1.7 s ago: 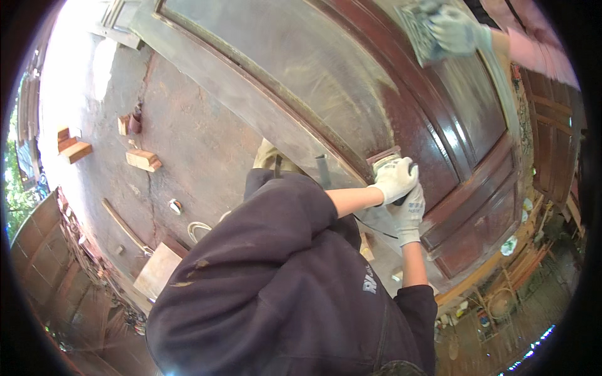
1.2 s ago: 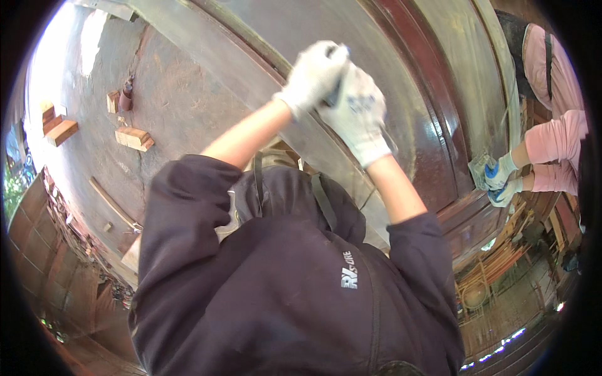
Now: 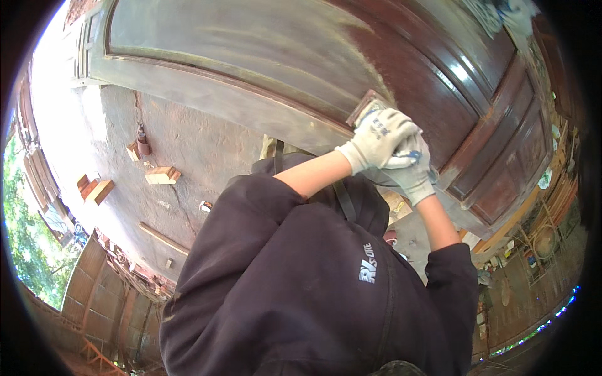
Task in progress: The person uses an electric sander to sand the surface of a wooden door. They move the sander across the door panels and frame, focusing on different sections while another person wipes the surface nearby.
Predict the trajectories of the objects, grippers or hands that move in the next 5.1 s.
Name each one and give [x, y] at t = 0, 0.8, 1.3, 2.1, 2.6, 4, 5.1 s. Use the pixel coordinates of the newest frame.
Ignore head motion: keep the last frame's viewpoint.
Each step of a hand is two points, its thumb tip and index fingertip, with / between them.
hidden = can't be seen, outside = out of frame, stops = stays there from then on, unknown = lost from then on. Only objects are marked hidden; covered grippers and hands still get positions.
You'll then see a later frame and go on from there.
blue and grey electric sander: [381, 127] [252, 38] [385, 124] [361, 61] [289, 71] [291, 76] [367, 117]
left hand: [412, 158]/[414, 131] [208, 38]/[218, 28] [389, 120]/[394, 100] [334, 96]/[330, 53] [260, 78]/[283, 46] [275, 91]/[288, 52] [350, 119]/[372, 95]
right hand: [378, 149]/[390, 127] [216, 60]/[218, 54] [360, 120]/[367, 110] [335, 37]/[373, 40] [268, 80]/[305, 59] [291, 93]/[311, 71] [357, 132]/[394, 112]

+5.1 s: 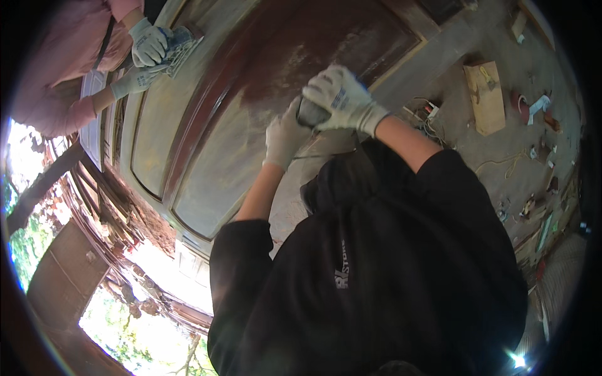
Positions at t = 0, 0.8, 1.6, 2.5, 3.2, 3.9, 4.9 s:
blue and grey electric sander: [311, 111] [250, 93] [267, 88] [297, 100] [276, 96] [239, 80] [265, 131]
left hand: [311, 125]/[298, 99] [247, 103]/[242, 95] [266, 95]/[259, 88] [290, 100]/[286, 93] [270, 96]/[265, 91] [242, 87]/[235, 84] [263, 132]/[257, 124]
right hand: [320, 125]/[305, 90] [260, 103]/[242, 74] [276, 97]/[258, 67] [303, 112]/[292, 78] [280, 110]/[267, 77] [243, 96]/[229, 67] [266, 144]/[252, 115]

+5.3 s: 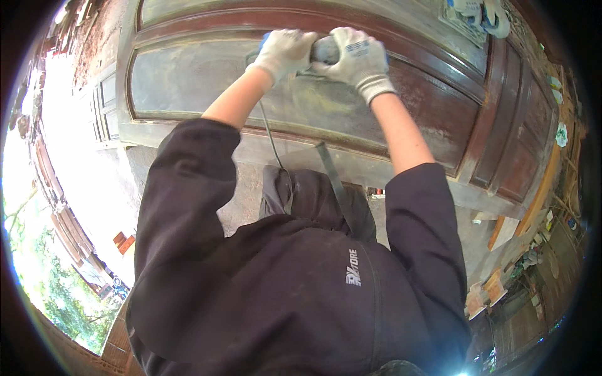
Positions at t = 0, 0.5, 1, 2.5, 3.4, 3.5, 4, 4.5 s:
blue and grey electric sander: [318, 52] [416, 103] [290, 103] [392, 70] [473, 108] [472, 110] [353, 73] [443, 122]
left hand: [313, 56]/[313, 43] [405, 98]/[402, 91] [282, 106]/[281, 98] [386, 73]/[383, 57] [463, 106]/[462, 94] [462, 106]/[462, 95] [329, 84]/[320, 65] [428, 122]/[438, 103]
right hand: [318, 66]/[340, 40] [408, 111]/[425, 87] [290, 114]/[294, 88] [398, 84]/[413, 64] [474, 114]/[491, 105] [471, 114]/[489, 107] [348, 82]/[367, 67] [446, 132]/[462, 123]

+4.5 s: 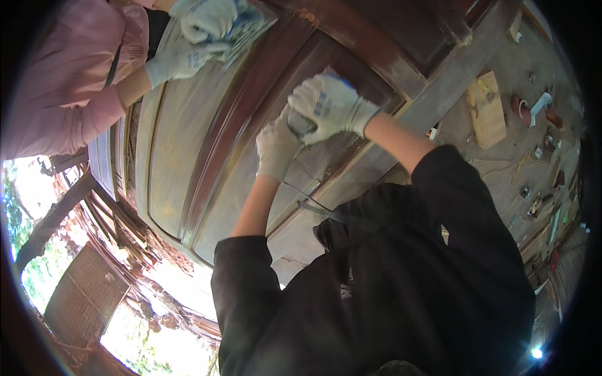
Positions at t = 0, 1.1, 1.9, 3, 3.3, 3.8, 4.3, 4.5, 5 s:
blue and grey electric sander: [302, 120] [305, 104] [306, 166] [305, 174] [366, 118] [328, 74] [335, 91] [300, 67] [326, 167]
left hand: [303, 132]/[290, 106] [313, 111]/[288, 101] [300, 178]/[295, 171] [277, 179]/[282, 177] [337, 123]/[336, 125] [291, 80]/[296, 86] [300, 100]/[303, 105] [264, 75]/[272, 82] [304, 174]/[304, 172]
right hand: [303, 135]/[301, 105] [306, 119]/[286, 90] [326, 172]/[292, 163] [327, 167]/[321, 153] [391, 106]/[383, 95] [352, 67]/[340, 49] [362, 79]/[348, 68] [323, 62]/[316, 43] [345, 151]/[349, 149]

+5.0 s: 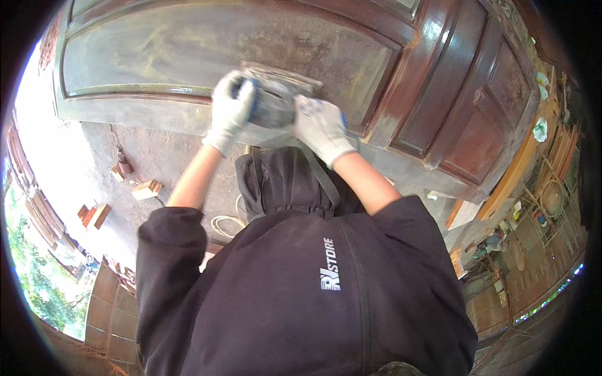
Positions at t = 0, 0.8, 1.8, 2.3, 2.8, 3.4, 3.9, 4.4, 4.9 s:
blue and grey electric sander: [272, 101] [334, 114] [236, 56] [341, 66] [141, 63] [267, 62] [365, 26] [192, 19] [309, 14]
left hand: [252, 82]/[252, 82] [326, 90]/[319, 84] [214, 26]/[216, 25] [331, 29]/[322, 26] [122, 46]/[128, 44] [269, 70]/[276, 55] [370, 26]/[363, 15] [200, 10]/[197, 3] [323, 9]/[313, 0]
right hand: [300, 111]/[302, 112] [347, 134]/[355, 117] [255, 77]/[267, 64] [340, 88]/[355, 78] [164, 61]/[168, 60] [270, 79]/[273, 77] [365, 40]/[366, 38] [205, 16]/[208, 14] [317, 26]/[315, 23]

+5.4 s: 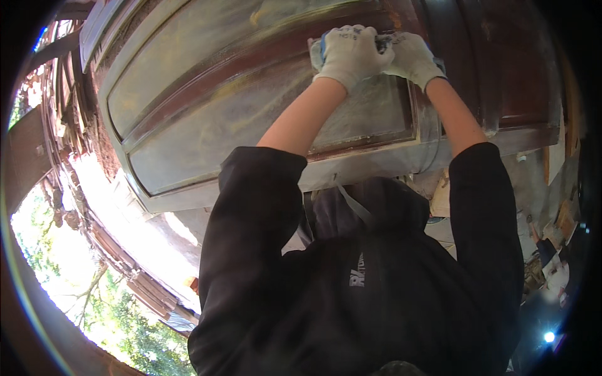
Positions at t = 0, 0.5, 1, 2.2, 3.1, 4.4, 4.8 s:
blue and grey electric sander: [376, 47] [233, 90] [249, 94] [234, 134] [339, 86] [354, 49] [243, 94]
left hand: [386, 49]/[370, 40] [229, 84]/[223, 80] [240, 78]/[233, 80] [208, 120]/[207, 126] [370, 98]/[360, 89] [402, 56]/[385, 47] [217, 86]/[212, 91]
right hand: [378, 55]/[385, 54] [241, 88]/[247, 84] [257, 97]/[263, 90] [240, 124]/[231, 109] [397, 104]/[376, 79] [408, 75]/[397, 50] [255, 90]/[249, 73]

